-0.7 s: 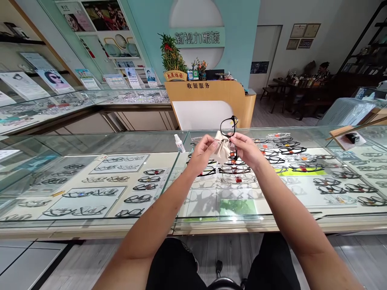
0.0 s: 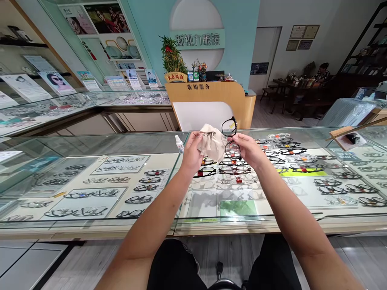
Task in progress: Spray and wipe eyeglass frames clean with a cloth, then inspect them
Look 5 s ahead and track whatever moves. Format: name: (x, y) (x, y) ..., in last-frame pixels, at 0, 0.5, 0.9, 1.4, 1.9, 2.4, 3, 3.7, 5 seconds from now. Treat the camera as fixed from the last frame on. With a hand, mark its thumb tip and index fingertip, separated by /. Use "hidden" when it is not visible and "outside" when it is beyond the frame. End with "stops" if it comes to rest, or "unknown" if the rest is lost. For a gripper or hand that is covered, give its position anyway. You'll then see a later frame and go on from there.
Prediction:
black thick-rimmed eyeglasses: (230, 138) (223, 144) (221, 144) (219, 148) (220, 146) (218, 146) (220, 144) (220, 143) (228, 137)
beige cleaning cloth: (212, 143) (212, 145) (215, 150) (213, 151) (213, 153) (214, 153) (214, 150) (214, 149) (219, 156)
left hand: (205, 134)/(200, 137) (211, 136)/(205, 138) (222, 146)/(217, 142) (223, 147)/(216, 148) (217, 150)/(218, 148) (221, 145)/(215, 148) (223, 152)/(218, 143) (221, 150)/(219, 140) (215, 139)/(220, 151)
right hand: (232, 137)/(233, 142) (221, 148)/(224, 152) (221, 150)/(225, 154) (219, 158)/(223, 161) (223, 153)/(223, 159) (220, 156)/(223, 161) (222, 151)/(224, 157) (221, 152)/(222, 155) (231, 137)/(231, 141)

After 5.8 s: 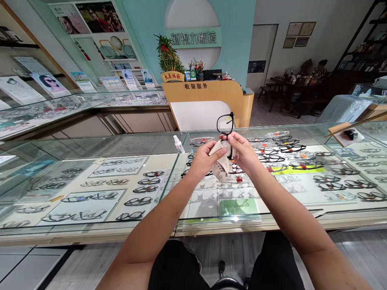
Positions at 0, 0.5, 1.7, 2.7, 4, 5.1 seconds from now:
black thick-rimmed eyeglasses: (227, 135) (227, 136) (222, 138) (223, 138) (237, 95) (220, 74)
beige cleaning cloth: (221, 159) (224, 160) (222, 161) (224, 159) (191, 126) (174, 92)
left hand: (229, 149)/(223, 147) (232, 154)/(227, 149) (224, 146)/(221, 144) (221, 144)/(223, 147) (203, 96)/(199, 114) (216, 101)/(179, 42)
right hand: (228, 136)/(228, 140) (228, 135)/(227, 139) (223, 140)/(223, 144) (224, 139)/(223, 144) (237, 95)/(239, 106) (307, 51)/(282, 67)

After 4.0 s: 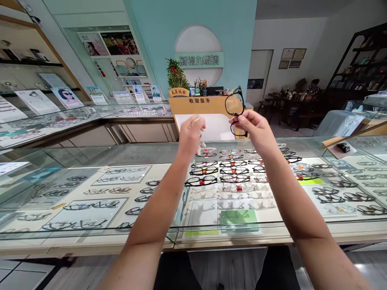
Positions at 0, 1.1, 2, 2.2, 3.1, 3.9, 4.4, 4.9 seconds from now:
black thick-rimmed eyeglasses: (236, 115) (224, 101) (221, 97) (222, 97) (226, 97) (227, 100) (229, 102) (228, 103)
beige cleaning cloth: (199, 139) (189, 114) (190, 113) (191, 112) (195, 114) (199, 114) stops
left hand: (210, 116)/(205, 129) (220, 120)/(195, 81) (219, 115)/(191, 81) (219, 111)/(194, 86) (219, 111)/(201, 84) (221, 115)/(202, 87) (223, 111)/(208, 93) (223, 113)/(208, 101)
right hand: (236, 116)/(238, 123) (285, 90)/(269, 98) (255, 111)/(264, 120) (240, 114)/(249, 92) (239, 110)/(249, 89) (241, 113)/(248, 90) (236, 112)/(245, 104) (235, 112)/(246, 110)

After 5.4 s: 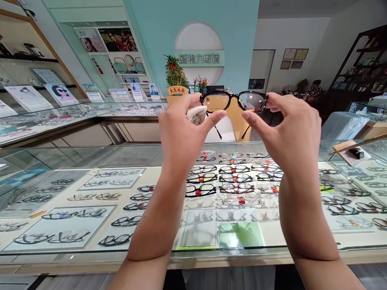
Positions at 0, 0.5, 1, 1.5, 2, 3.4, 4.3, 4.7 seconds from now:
black thick-rimmed eyeglasses: (233, 100) (227, 99) (229, 95) (227, 88) (226, 90) (237, 95) (235, 94) (231, 95)
left hand: (228, 112)/(208, 100) (227, 108)/(203, 89) (223, 105)/(201, 80) (224, 107)/(195, 68) (221, 107)/(184, 67) (231, 115)/(203, 86) (226, 107)/(195, 84) (219, 106)/(191, 85)
right hand: (243, 108)/(257, 112) (236, 113)/(242, 120) (237, 109)/(245, 98) (243, 102)/(266, 63) (245, 102)/(255, 70) (286, 77)/(275, 95) (274, 83)/(267, 98) (264, 87)/(257, 100)

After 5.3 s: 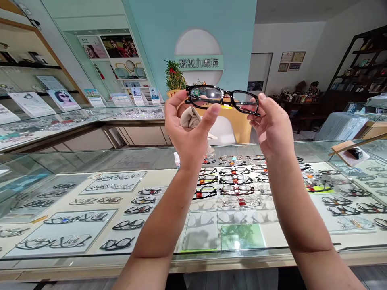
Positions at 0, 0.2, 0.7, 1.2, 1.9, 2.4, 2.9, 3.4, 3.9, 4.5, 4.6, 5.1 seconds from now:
black thick-rimmed eyeglasses: (226, 98) (230, 98) (225, 97) (218, 98) (206, 151) (202, 165) (203, 165) (203, 165) (203, 165) (203, 165) (203, 165) hidden
beige cleaning cloth: (191, 119) (198, 126) (213, 139) (206, 146) (159, 163) (160, 164) (161, 164) (161, 164) (159, 165) (157, 161) (163, 158) (210, 159)
dark thin-rimmed eyeglasses: hidden hidden hidden hidden hidden hidden hidden hidden (200, 148) (236, 156) stops
left hand: (218, 106)/(192, 87) (212, 99)/(198, 96) (216, 102)/(227, 119) (208, 111)/(216, 128) (165, 156)/(162, 166) (164, 159)/(162, 168) (165, 159)/(162, 168) (165, 159)/(164, 167) (164, 160)/(161, 169) (162, 154)/(160, 163) (169, 149)/(165, 160) (223, 152)/(222, 158)
right hand: (258, 93)/(253, 104) (266, 89)/(255, 100) (225, 121)/(233, 115) (220, 127)/(228, 123) (206, 157)/(205, 155) (206, 167)/(207, 168) (205, 157)/(205, 159) (206, 161)/(205, 160) (205, 151)/(206, 151) (237, 155)/(239, 154) (236, 153)/(238, 154) (237, 155)/(236, 156)

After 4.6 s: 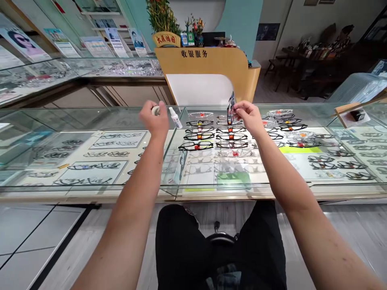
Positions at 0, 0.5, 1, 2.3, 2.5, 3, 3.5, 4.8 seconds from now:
beige cleaning cloth: (155, 110) (204, 113) (209, 118) (202, 114) (195, 111) (197, 112) (221, 127) hidden
dark thin-rimmed eyeglasses: (231, 109) (230, 109) (222, 114) (227, 114) (224, 113) (232, 107) (238, 103) (254, 96)
left hand: (161, 102)/(157, 112) (218, 105)/(217, 113) (226, 115)/(221, 115) (210, 111)/(209, 105) (201, 107)/(200, 103) (203, 106)/(202, 104) (227, 125)/(231, 119) unknown
right hand: (231, 107)/(234, 109) (232, 109)/(231, 110) (225, 117)/(224, 118) (230, 115)/(231, 116) (229, 119)/(232, 120) (236, 109)/(238, 113) (241, 105)/(240, 109) (255, 97)/(254, 99)

